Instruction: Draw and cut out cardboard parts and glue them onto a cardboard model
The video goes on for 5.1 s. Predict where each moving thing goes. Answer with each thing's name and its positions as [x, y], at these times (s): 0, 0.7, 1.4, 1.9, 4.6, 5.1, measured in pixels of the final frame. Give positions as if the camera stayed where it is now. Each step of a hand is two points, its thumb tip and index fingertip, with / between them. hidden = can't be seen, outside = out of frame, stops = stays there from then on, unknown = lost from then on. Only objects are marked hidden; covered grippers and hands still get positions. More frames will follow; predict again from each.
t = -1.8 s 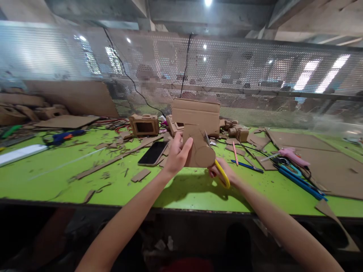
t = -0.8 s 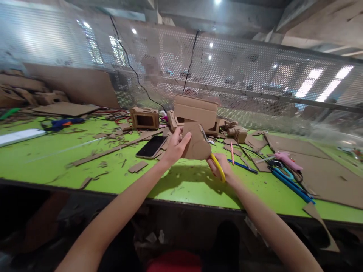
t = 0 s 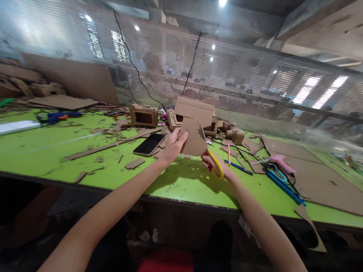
cardboard piece with drawn outlines: [193, 138] [186, 133] [194, 140] [196, 142] [211, 156] [192, 141]
scissors with yellow and red handles: [208, 150] [206, 155] [210, 152] hidden [219, 146] [219, 151]
left hand: [191, 133]/[188, 131] [182, 130]/[180, 133] [190, 134]/[188, 134] [194, 137]/[194, 134] [206, 148]/[202, 150] [188, 138]/[189, 133]

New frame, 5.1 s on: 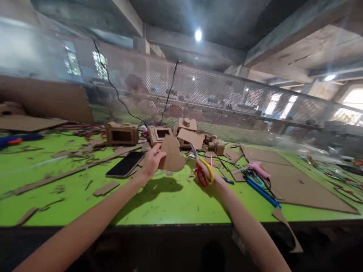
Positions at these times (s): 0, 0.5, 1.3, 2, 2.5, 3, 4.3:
cardboard piece with drawn outlines: [172, 155] [168, 147] [169, 150] [163, 149] [163, 150] [163, 150] [168, 153]
scissors with yellow and red handles: [200, 162] [200, 161] [194, 164] [191, 168] stops
left hand: [167, 153]/[168, 148] [163, 148]/[165, 141] [167, 148]/[162, 141] [160, 145]/[151, 139] [160, 145]/[152, 139] [160, 145]/[153, 140] [165, 150]/[162, 145]
right hand: [196, 158]/[198, 172] [199, 152]/[193, 168] [189, 166]/[187, 171] [184, 172]/[185, 175] stops

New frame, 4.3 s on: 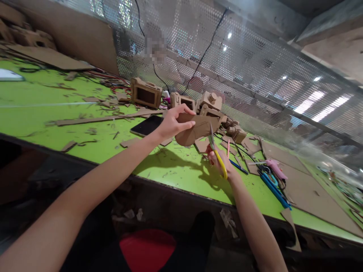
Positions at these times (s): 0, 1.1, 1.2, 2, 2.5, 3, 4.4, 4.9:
cardboard piece with drawn outlines: [196, 128] [192, 98] [191, 102] [200, 132] [199, 132] [200, 133] [204, 130] [206, 134]
scissors with yellow and red handles: [215, 150] [219, 155] [222, 158] [229, 174] [229, 175] [235, 172] [236, 173] [230, 171]
left hand: [194, 123]/[192, 117] [183, 98]/[180, 94] [182, 97]/[179, 92] [200, 126]/[201, 115] [201, 126]/[201, 116] [200, 126]/[200, 118] [201, 121]/[200, 115] [203, 123]/[202, 118]
right hand: [208, 152]/[206, 155] [216, 161]/[210, 159] [218, 162]/[213, 161] [223, 181]/[228, 185] [220, 179]/[235, 186] [226, 174]/[243, 182] [233, 179]/[233, 186] [225, 176]/[223, 182]

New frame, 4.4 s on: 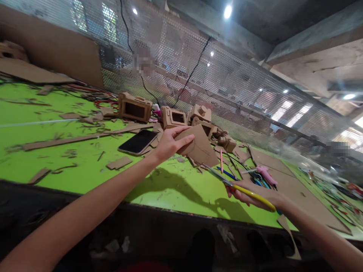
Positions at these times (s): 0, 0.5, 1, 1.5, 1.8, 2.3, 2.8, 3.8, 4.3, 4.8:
cardboard piece with drawn outlines: [199, 145] [200, 148] [199, 151] [199, 151] [194, 138] [196, 142] [197, 147] [188, 132] stops
scissors with yellow and red handles: [233, 186] [227, 184] [225, 187] [224, 186] [223, 178] [228, 146] [225, 150] [209, 157] stops
left hand: [196, 137]/[194, 130] [198, 139]/[195, 132] [198, 141]/[196, 135] [198, 142]/[197, 137] [187, 129]/[183, 126] [192, 140]/[182, 137] [195, 145]/[185, 141] [185, 131]/[175, 127] stops
right hand: [231, 193]/[231, 199] [224, 191]/[221, 196] [222, 192]/[227, 199] [219, 192]/[230, 199] [219, 186]/[225, 188] [209, 149]/[216, 149] [208, 154]/[214, 154] [204, 158]/[200, 160] [204, 158]/[201, 162] [203, 157]/[202, 164]

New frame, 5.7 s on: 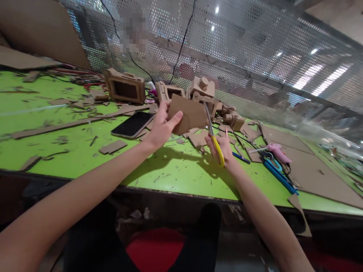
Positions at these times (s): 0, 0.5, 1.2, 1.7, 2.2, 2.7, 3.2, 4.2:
cardboard piece with drawn outlines: [188, 114] [185, 119] [178, 104] [178, 103] [178, 104] [178, 105] [181, 107] [187, 127]
scissors with yellow and red handles: [213, 137] [219, 134] [207, 141] [207, 140] [206, 142] [206, 142] [206, 142] [218, 161]
left hand: [185, 115]/[178, 109] [177, 118]/[172, 105] [180, 107]/[167, 89] [181, 106]/[167, 86] [179, 107]/[171, 87] [180, 108]/[173, 89] [183, 111]/[173, 91] [186, 120]/[193, 103]
right hand: [204, 135]/[208, 147] [213, 131]/[206, 140] [199, 145]/[198, 147] [201, 143]/[200, 151] [199, 146]/[199, 150] [198, 146]/[202, 151] [198, 144]/[199, 148] [210, 169]/[216, 168]

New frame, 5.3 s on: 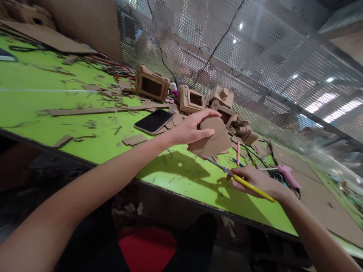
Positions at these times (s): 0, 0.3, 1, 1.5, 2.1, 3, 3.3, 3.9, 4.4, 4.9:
cardboard piece with drawn outlines: [211, 138] [210, 137] [211, 135] [211, 135] [210, 135] [210, 137] [211, 139] [211, 137] [207, 133] [202, 115]
scissors with yellow and red handles: [233, 176] [232, 177] [233, 173] [234, 176] [236, 175] [233, 175] [233, 177] [234, 177] [233, 167] [242, 136]
left hand: [212, 131]/[220, 116] [212, 131]/[219, 118] [212, 129]/[219, 115] [212, 128]/[220, 113] [211, 127]/[219, 113] [212, 130]/[220, 116] [212, 132]/[220, 119] [212, 130]/[220, 117] [210, 125]/[206, 112] [206, 109]/[192, 93]
right hand: [226, 184]/[231, 184] [223, 185]/[239, 186] [223, 185]/[237, 179] [228, 186]/[241, 185] [229, 186]/[237, 185] [225, 188]/[240, 186] [225, 189]/[237, 187] [223, 187]/[244, 188] [226, 170]/[237, 169] [221, 143]/[230, 141]

